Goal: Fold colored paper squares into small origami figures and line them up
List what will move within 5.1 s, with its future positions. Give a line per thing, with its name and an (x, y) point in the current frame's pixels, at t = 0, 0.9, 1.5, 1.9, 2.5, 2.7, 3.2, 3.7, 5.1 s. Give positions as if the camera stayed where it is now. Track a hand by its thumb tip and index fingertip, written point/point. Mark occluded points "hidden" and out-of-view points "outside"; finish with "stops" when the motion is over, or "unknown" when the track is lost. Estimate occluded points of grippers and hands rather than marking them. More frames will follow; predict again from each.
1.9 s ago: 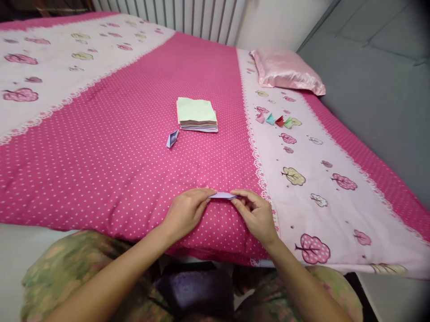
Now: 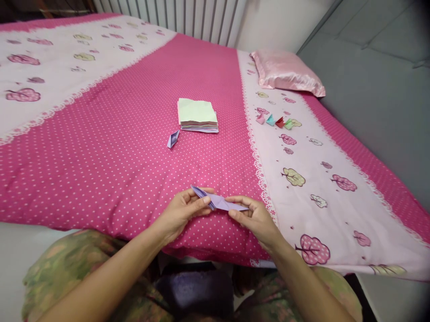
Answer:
lavender origami paper: (219, 202) (216, 203) (223, 201) (223, 203) (223, 200) (224, 203) (225, 207) (213, 203) (215, 232)
left hand: (213, 198)/(213, 192) (213, 200)/(215, 201) (212, 200)/(218, 202) (211, 207)/(218, 198) (209, 202)/(209, 191) (214, 205)/(211, 194) (223, 219)/(218, 221) (214, 217)/(217, 195) (218, 215)/(221, 219)
right hand: (228, 212)/(226, 201) (230, 207)/(225, 202) (240, 200)/(245, 184) (241, 201)/(246, 184) (242, 202)/(251, 185) (237, 203)/(249, 187) (235, 207)/(246, 194) (219, 225)/(213, 209) (225, 218)/(224, 222)

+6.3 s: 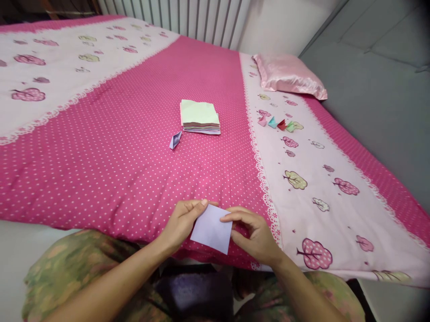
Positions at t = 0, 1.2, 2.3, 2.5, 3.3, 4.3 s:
lavender origami paper: (212, 229) (226, 238) (226, 236) (224, 238) (221, 212) (219, 221)
left hand: (211, 201)/(220, 211) (217, 208)/(217, 218) (224, 220)/(220, 199) (227, 222)/(228, 225) (208, 197)/(209, 202) (217, 206)/(221, 217)
right hand: (232, 231)/(221, 221) (231, 219)/(225, 212) (227, 222)/(224, 216) (226, 224)/(225, 217) (238, 212)/(234, 202) (228, 223)/(231, 214)

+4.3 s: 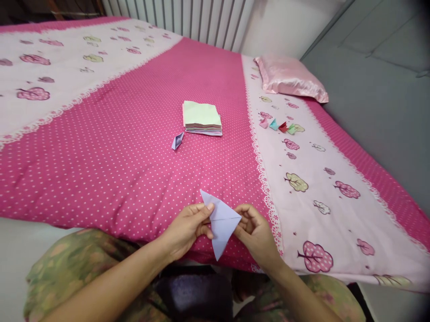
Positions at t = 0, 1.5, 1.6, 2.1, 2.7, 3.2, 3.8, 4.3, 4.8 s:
left hand: (219, 207)/(223, 218) (219, 212)/(214, 221) (222, 215)/(219, 217) (232, 231)/(226, 206) (227, 225)/(226, 208) (232, 234)/(228, 207) (206, 215)/(222, 208) (206, 216)/(220, 206) (215, 231)/(219, 203)
right hand: (229, 224)/(233, 215) (229, 227)/(241, 201) (225, 233)/(230, 210) (228, 222)/(227, 208) (226, 218)/(224, 206) (226, 223)/(225, 205) (235, 217)/(223, 210) (235, 225)/(220, 205) (218, 245)/(212, 214)

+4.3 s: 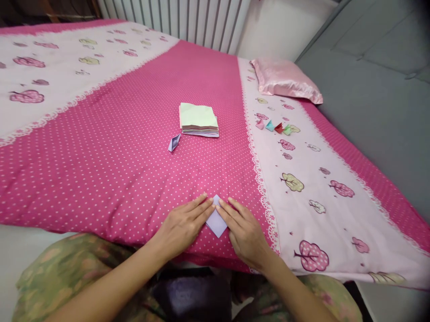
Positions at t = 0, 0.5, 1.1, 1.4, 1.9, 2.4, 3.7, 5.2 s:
left hand: (202, 217)/(217, 207) (212, 233)/(216, 205) (213, 238)/(226, 211) (217, 239)/(230, 218) (210, 228)/(218, 211) (208, 221)/(214, 212) (205, 208)/(203, 211) (204, 230)/(222, 207)
right hand: (232, 226)/(216, 207) (215, 247)/(209, 215) (222, 246)/(209, 233) (231, 233)/(226, 229) (235, 223)/(229, 208) (231, 222)/(227, 212) (230, 210)/(229, 212) (232, 223)/(218, 203)

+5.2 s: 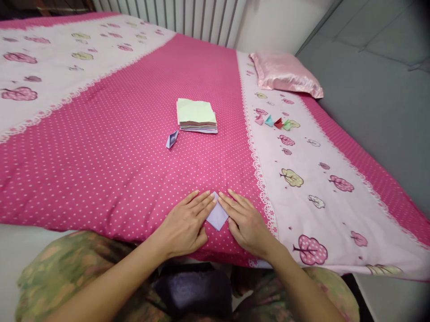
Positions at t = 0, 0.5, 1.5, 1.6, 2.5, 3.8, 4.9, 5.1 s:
lavender origami paper: (217, 213) (219, 209) (218, 206) (218, 206) (217, 204) (217, 210) (217, 217) (216, 217)
left hand: (203, 227)/(220, 203) (206, 211)/(220, 203) (204, 205)/(206, 198) (204, 205)/(205, 201) (217, 228)/(220, 230) (216, 219)/(213, 216) (216, 218)/(216, 220) (219, 220)/(215, 221)
right hand: (231, 219)/(217, 199) (234, 210)/(222, 202) (230, 209)/(229, 198) (230, 208)/(230, 201) (224, 220)/(219, 215) (228, 214)/(236, 188) (224, 220)/(219, 215) (222, 221)/(218, 221)

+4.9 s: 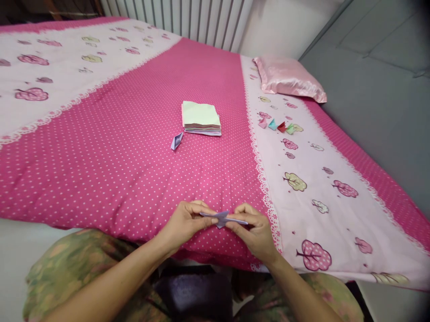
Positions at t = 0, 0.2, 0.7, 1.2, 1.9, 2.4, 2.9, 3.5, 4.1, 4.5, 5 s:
lavender origami paper: (222, 218) (221, 218) (215, 217) (216, 218) (226, 223) (224, 224) (225, 231) (226, 230) (226, 221) (228, 225) (229, 227)
left hand: (221, 220)/(221, 221) (224, 221)/(220, 223) (221, 220)/(209, 230) (222, 220)/(212, 230) (218, 218)/(223, 214) (221, 222)/(218, 224) (222, 231)/(225, 227) (223, 219)/(220, 225) (227, 232)/(223, 242) (222, 227)/(221, 236) (221, 231)/(218, 241)
right hand: (228, 222)/(224, 217) (226, 223)/(222, 223) (230, 220)/(228, 225) (227, 223)/(228, 222) (229, 219)/(226, 213) (227, 220)/(225, 213) (224, 225)/(222, 224) (226, 222)/(225, 224) (229, 216)/(227, 216) (238, 218)/(228, 218) (231, 225)/(226, 219)

